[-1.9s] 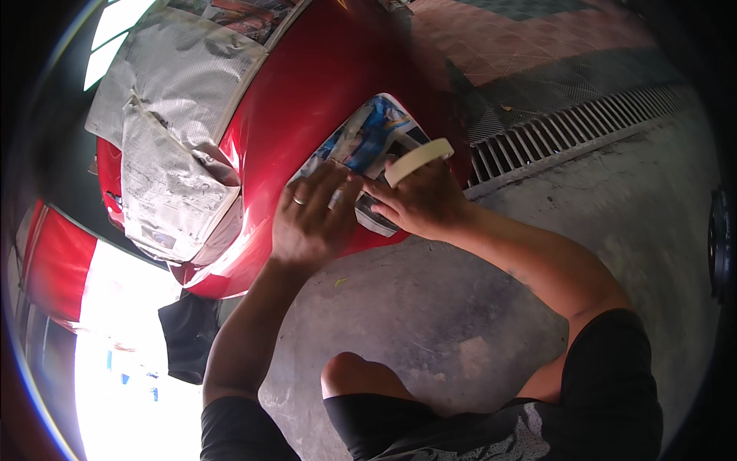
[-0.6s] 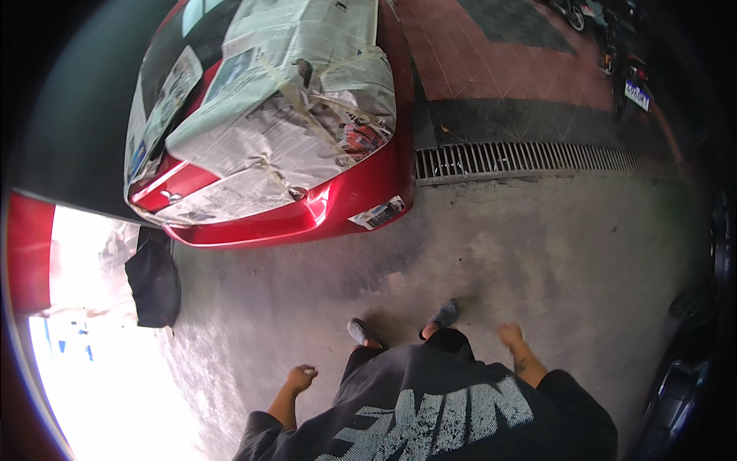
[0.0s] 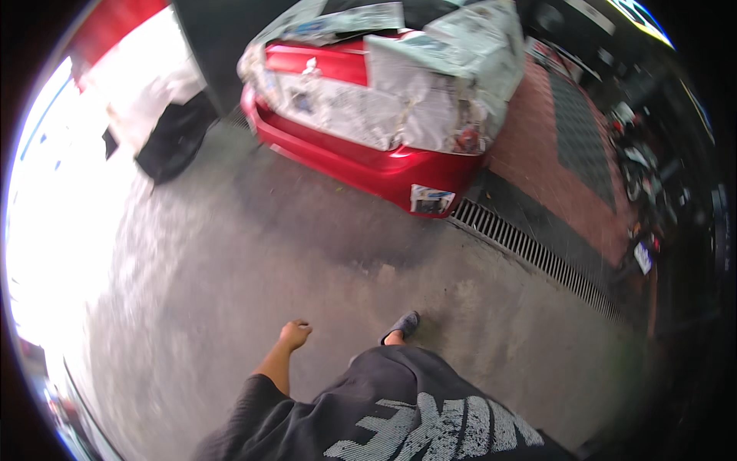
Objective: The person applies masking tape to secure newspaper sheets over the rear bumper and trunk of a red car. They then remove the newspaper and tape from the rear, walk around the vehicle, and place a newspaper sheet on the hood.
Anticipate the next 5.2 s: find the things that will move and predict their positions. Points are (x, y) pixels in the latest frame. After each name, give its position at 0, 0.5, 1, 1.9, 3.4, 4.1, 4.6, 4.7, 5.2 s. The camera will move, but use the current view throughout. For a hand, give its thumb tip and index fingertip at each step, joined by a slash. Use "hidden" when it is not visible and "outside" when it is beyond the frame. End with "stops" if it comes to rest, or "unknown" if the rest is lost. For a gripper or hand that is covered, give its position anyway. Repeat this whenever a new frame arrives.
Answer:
roll of masking tape: hidden hidden hidden (489, 442) hidden hidden hidden hidden (203, 213)
left hand: (311, 329)/(307, 326) (298, 405)/(295, 405) (355, 420)/(348, 413) (318, 425)/(313, 420) (214, 400)/(216, 400) (134, 232)/(135, 234) (155, 241)/(156, 244) (154, 246)/(157, 249) (165, 167)/(168, 168)
right hand: (479, 405)/(477, 406) (494, 374)/(490, 366) (493, 434)/(499, 427) (489, 430)/(491, 426) (249, 239)/(250, 241) (245, 263)/(248, 267) (231, 219)/(234, 223) (230, 212)/(235, 216) (200, 211)/(207, 210)

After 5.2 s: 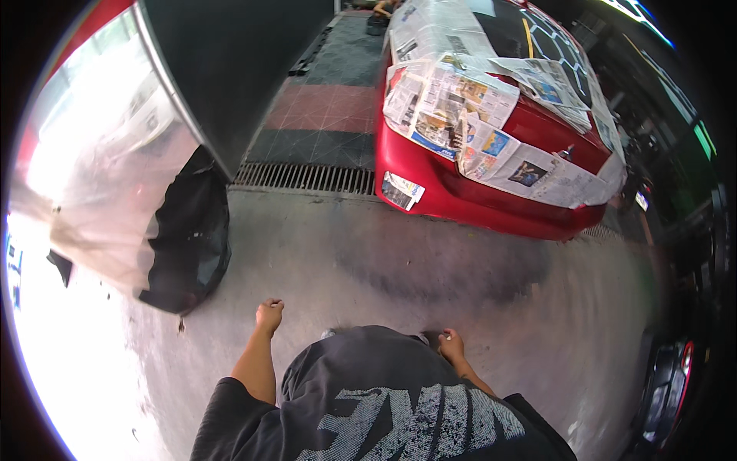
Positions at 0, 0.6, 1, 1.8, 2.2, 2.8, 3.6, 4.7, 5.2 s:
roll of masking tape: (447, 337) (449, 321) (390, 311) (384, 303) (368, 295) (367, 296) (372, 279) (470, 344) (458, 338)
left hand: (282, 304)/(280, 303) (285, 339)/(285, 339) (281, 337)/(281, 336) (279, 337)/(279, 336) (285, 345)/(285, 344) (282, 349)/(282, 348) (280, 348)/(280, 347) (290, 338)/(289, 338) (302, 358)/(299, 357)
right hand: (441, 336)/(445, 330) (420, 335)/(423, 334) (376, 350)/(372, 341) (374, 346)/(364, 326) (356, 341)/(346, 319) (355, 340)/(344, 313) (357, 308)/(357, 284) (444, 354)/(454, 347) (467, 372)/(476, 362)

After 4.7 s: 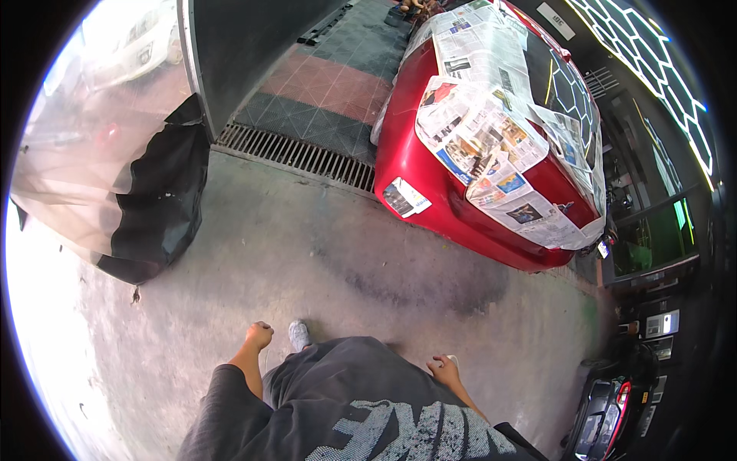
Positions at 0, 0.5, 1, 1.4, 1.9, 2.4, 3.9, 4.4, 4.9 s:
roll of masking tape: (450, 358) (437, 350) (425, 343) (427, 307) hidden hidden hidden hidden (333, 277)
left hand: (271, 331)/(269, 329) (287, 355)/(281, 353) (269, 344)/(267, 343) (269, 233)/(267, 236) (394, 115)/(391, 118) (436, 90)/(428, 83) (325, 118)/(321, 119) (278, 143)/(272, 147) (211, 188)/(210, 191)
right hand: (427, 364)/(434, 359) (437, 381)/(444, 372) (420, 352)/(421, 348) (422, 317)/(424, 315) (414, 262)/(414, 273) (429, 222)/(432, 235) (384, 220)/(379, 229) (385, 242)/(384, 253) (340, 261)/(344, 257)

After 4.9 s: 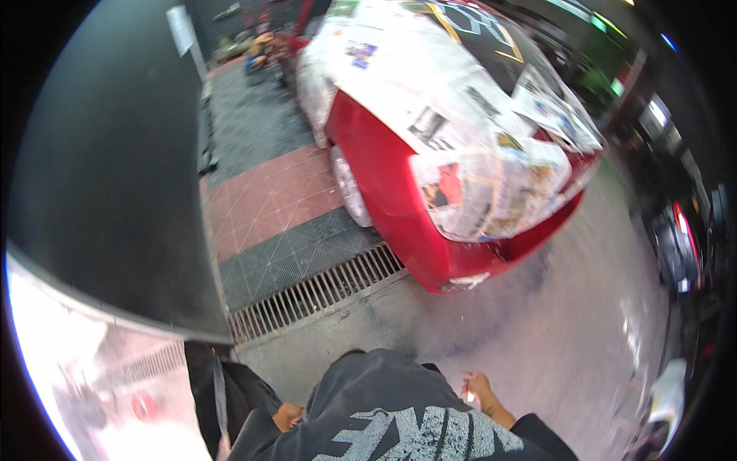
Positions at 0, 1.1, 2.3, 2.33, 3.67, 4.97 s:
roll of masking tape: (470, 395) outside hidden hidden hidden hidden
left hand: (302, 408)/(301, 409) (302, 389)/(301, 389) (588, 180)/(587, 165) (589, 172)/(587, 156) (565, 135)/(568, 133) (565, 130)/(570, 124)
right hand: (465, 382)/(462, 373) outside/(456, 457) (537, 410)/(534, 413) (540, 406)/(538, 408) (591, 280)/(589, 281) (599, 247)/(599, 249)

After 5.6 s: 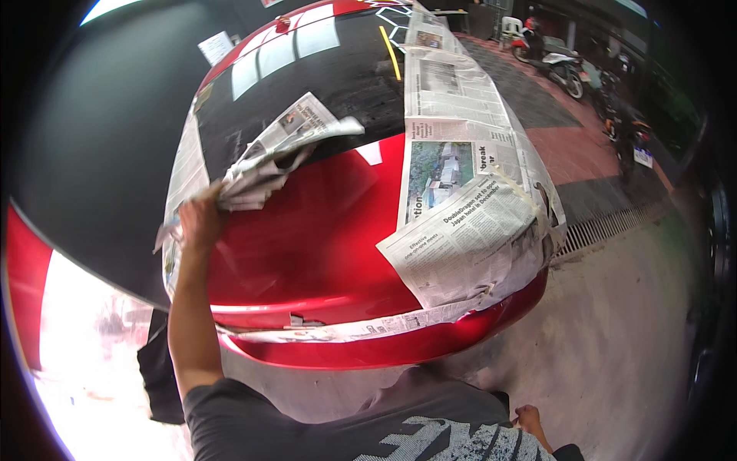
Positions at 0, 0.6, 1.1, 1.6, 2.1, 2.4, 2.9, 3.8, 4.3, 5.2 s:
roll of masking tape: hidden hidden hidden hidden (647, 244) (632, 169) (593, 120) (530, 65) hidden hidden
stack of newspapers: (267, 159) hidden hidden hidden (567, 109) (557, 142) (537, 134) (510, 92) (474, 61) (468, 53)
right hand: (516, 410)/(516, 413) (568, 402)/(567, 404) (610, 333)/(608, 335) (621, 357)/(620, 360) (641, 231)/(641, 233) (630, 170)/(629, 171) (611, 172)/(612, 174) (528, 66)/(530, 67) (543, 90)/(544, 91) (509, 53)/(510, 54)

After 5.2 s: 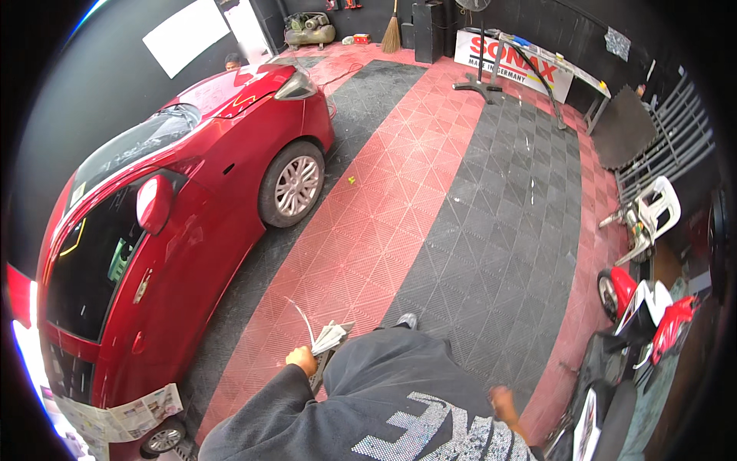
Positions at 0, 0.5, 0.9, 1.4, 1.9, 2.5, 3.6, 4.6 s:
roll of masking tape: hidden hidden hidden (587, 320) (610, 274) hidden hidden hidden
stack of newspapers: (326, 341) (381, 241) (444, 238) (514, 195) (615, 181) (637, 213) (637, 213) hidden
left hand: (312, 361)/(306, 356) (392, 247)/(386, 241) (444, 253)/(429, 249) (519, 190)/(510, 184) (631, 160)/(633, 162) (637, 219)/(640, 220) (576, 235)/(567, 238) (584, 222)/(583, 230)
right hand: (493, 384)/(490, 387) (528, 333)/(526, 338) (579, 258)/(577, 264) (588, 302)/(585, 309) (611, 262)/(608, 266) (638, 260)/(636, 264) (618, 211)/(618, 212) (540, 132)/(540, 134)

